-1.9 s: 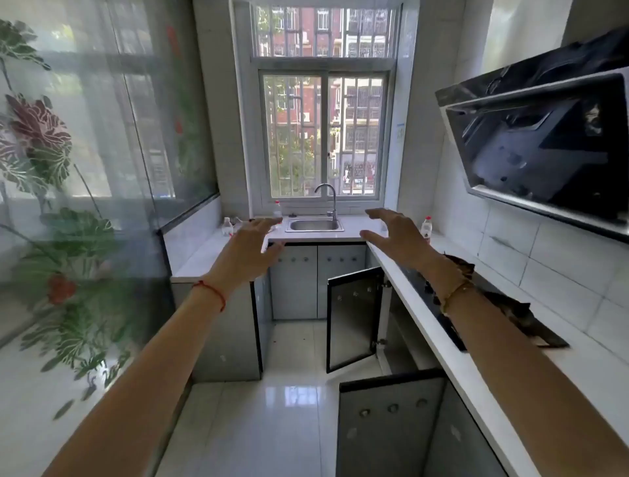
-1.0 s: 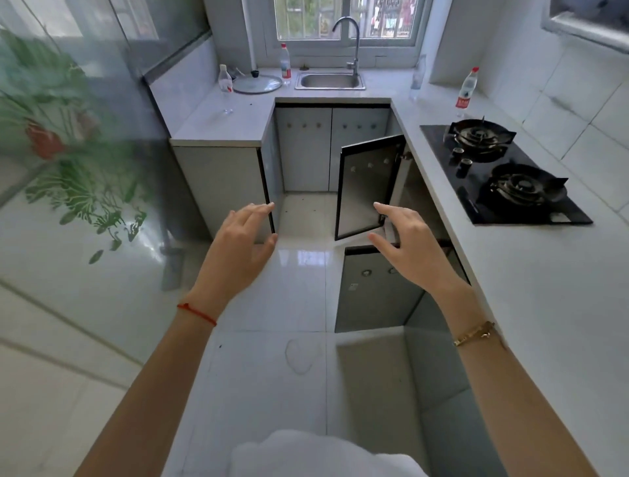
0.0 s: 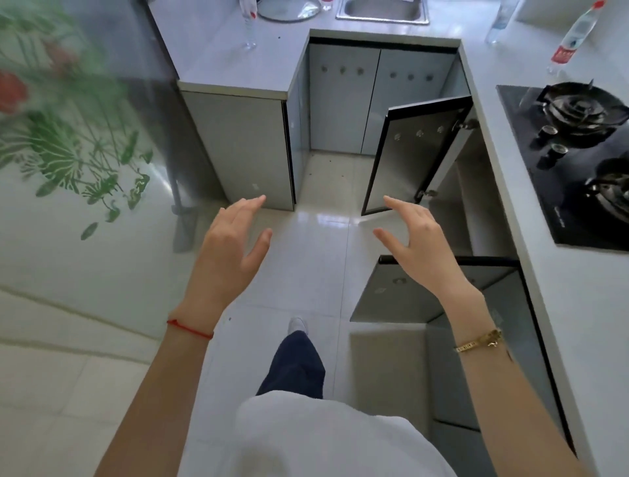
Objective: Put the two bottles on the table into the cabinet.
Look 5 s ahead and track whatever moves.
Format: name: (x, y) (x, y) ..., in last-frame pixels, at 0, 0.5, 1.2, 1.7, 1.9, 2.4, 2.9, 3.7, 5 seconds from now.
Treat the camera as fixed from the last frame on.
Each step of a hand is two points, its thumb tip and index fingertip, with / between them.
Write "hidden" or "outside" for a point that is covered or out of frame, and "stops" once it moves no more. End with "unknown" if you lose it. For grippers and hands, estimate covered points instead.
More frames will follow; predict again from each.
small white-capped bottle with red label: (249, 20) (249, 20) (249, 20) (249, 20) (249, 20) (249, 20) (249, 20) outside outside
left hand: (266, 229)/(262, 198) (274, 99)/(273, 79) (310, 0)/outside outside outside outside outside outside outside
right hand: (376, 231)/(387, 198) (345, 107)/(357, 86) (363, 10)/outside outside outside outside outside outside outside

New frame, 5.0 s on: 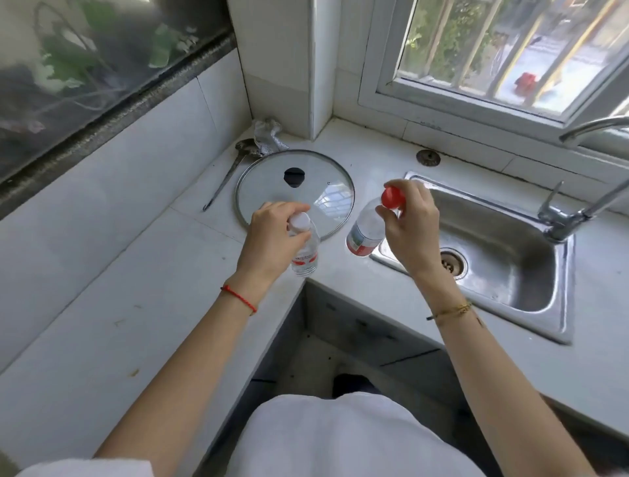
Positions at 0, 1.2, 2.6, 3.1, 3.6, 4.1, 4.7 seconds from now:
small white-capped bottle with red label: (304, 246) outside outside outside outside outside outside
red-capped bottle with picture label: (371, 225) outside outside outside outside outside outside
left hand: (306, 232)/(305, 205) outside outside outside outside outside outside
right hand: (381, 209)/(389, 189) outside outside outside outside outside outside

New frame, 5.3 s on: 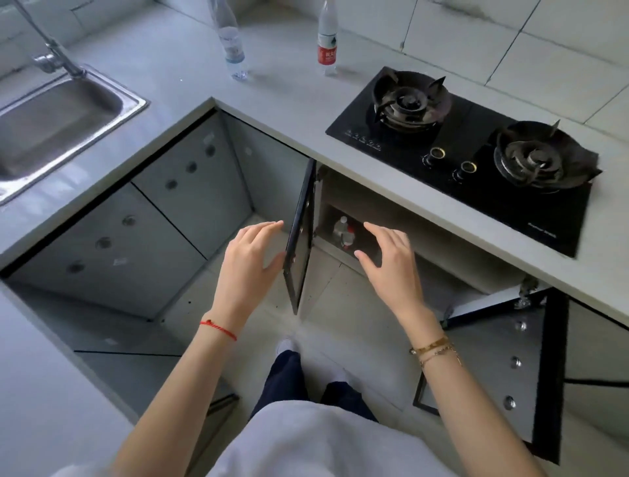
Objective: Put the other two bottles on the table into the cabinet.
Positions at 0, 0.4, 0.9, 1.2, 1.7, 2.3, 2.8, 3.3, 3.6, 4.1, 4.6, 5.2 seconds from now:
clear bottle with pale blue label: (230, 41) (230, 41) (230, 41) (230, 41) (230, 41) (238, 48) (261, 27) (271, 33) (263, 45) (251, 101) (295, 185) (374, 247)
red-capped bottle with red and white label: (327, 39) (327, 39) (327, 39) (327, 39) (327, 39) (327, 39) (327, 39) (324, 37) (308, 47) (278, 123) (321, 231) (409, 278)
left hand: (279, 254)/(279, 225) (160, 205)/(153, 173) (125, 122)/(121, 94) (148, 61)/(146, 37) outside outside outside outside outside (226, 42)/(244, 30) (276, 141)/(299, 132) (376, 215)/(399, 208)
right hand: (358, 251)/(365, 225) (265, 198)/(276, 169) (219, 128)/(231, 105) (228, 82)/(239, 62) (259, 3)/outside outside outside outside (302, 3)/outside (264, 78)/(277, 63) (311, 197)/(329, 187) (415, 256)/(432, 246)

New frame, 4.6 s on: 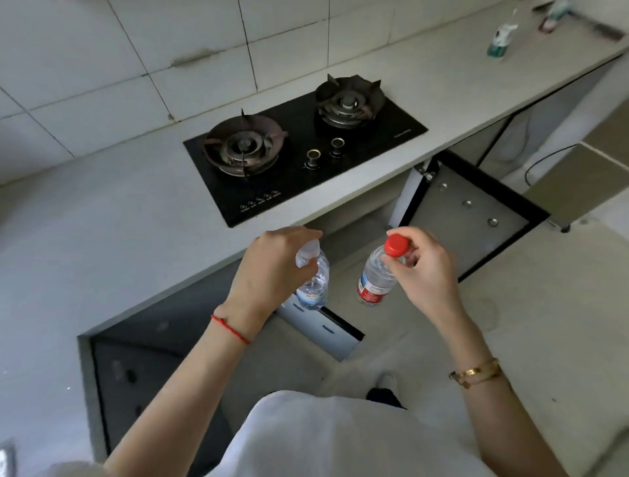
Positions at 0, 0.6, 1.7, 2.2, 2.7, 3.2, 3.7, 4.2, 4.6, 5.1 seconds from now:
clear bottle with pale blue label: (312, 276) (404, 234) (350, 238) (322, 260) (311, 258) stops
red-capped bottle with red and white label: (379, 272) (437, 225) (358, 228) (330, 251) (319, 252) stops
left hand: (311, 262)/(320, 233) (414, 216)/(416, 196) (353, 232)/(350, 221) (324, 256)/(319, 251) (313, 254)/(309, 247) (312, 252)/(308, 246) (312, 254)/(306, 249) (312, 254)/(308, 250) (314, 255)/(304, 250) (313, 266)/(305, 259)
right hand: (386, 258)/(390, 236) (447, 209)/(448, 193) (363, 221)/(359, 213) (334, 247)/(329, 240) (321, 247)/(318, 241) (321, 249)/(318, 243) (320, 249)/(317, 243) (319, 249)/(317, 243) (321, 250)/(318, 242) (328, 248)/(323, 238)

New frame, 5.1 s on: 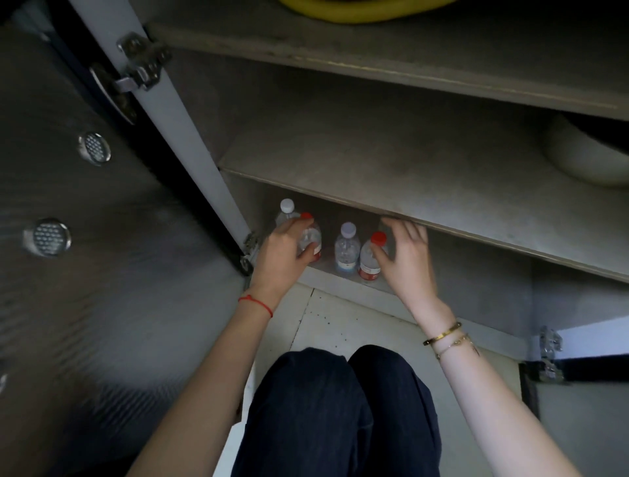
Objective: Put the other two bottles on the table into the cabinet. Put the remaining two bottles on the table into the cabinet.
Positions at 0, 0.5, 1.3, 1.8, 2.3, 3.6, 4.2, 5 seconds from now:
left hand: (310, 247)/(311, 222) (257, 201)/(257, 151) unknown
right hand: (374, 246)/(385, 221) (413, 200)/(435, 156) unknown

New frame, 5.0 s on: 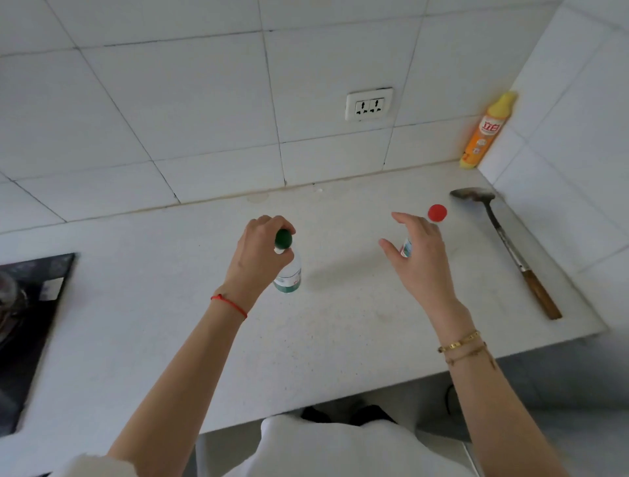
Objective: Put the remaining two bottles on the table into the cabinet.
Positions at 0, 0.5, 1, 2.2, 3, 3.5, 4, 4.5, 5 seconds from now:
green-capped bottle with green label: (286, 264) (345, 257) (344, 285) hidden hidden outside outside outside (57, 451)
red-capped bottle with blue picture label: (421, 233) (418, 240) (404, 251) outside outside outside outside outside (97, 434)
left hand: (285, 251)/(290, 235) (350, 243)/(356, 226) (354, 280)/(354, 260) unknown
right hand: (383, 240)/(394, 215) (434, 220)/(446, 198) (423, 244)/(422, 229) unknown

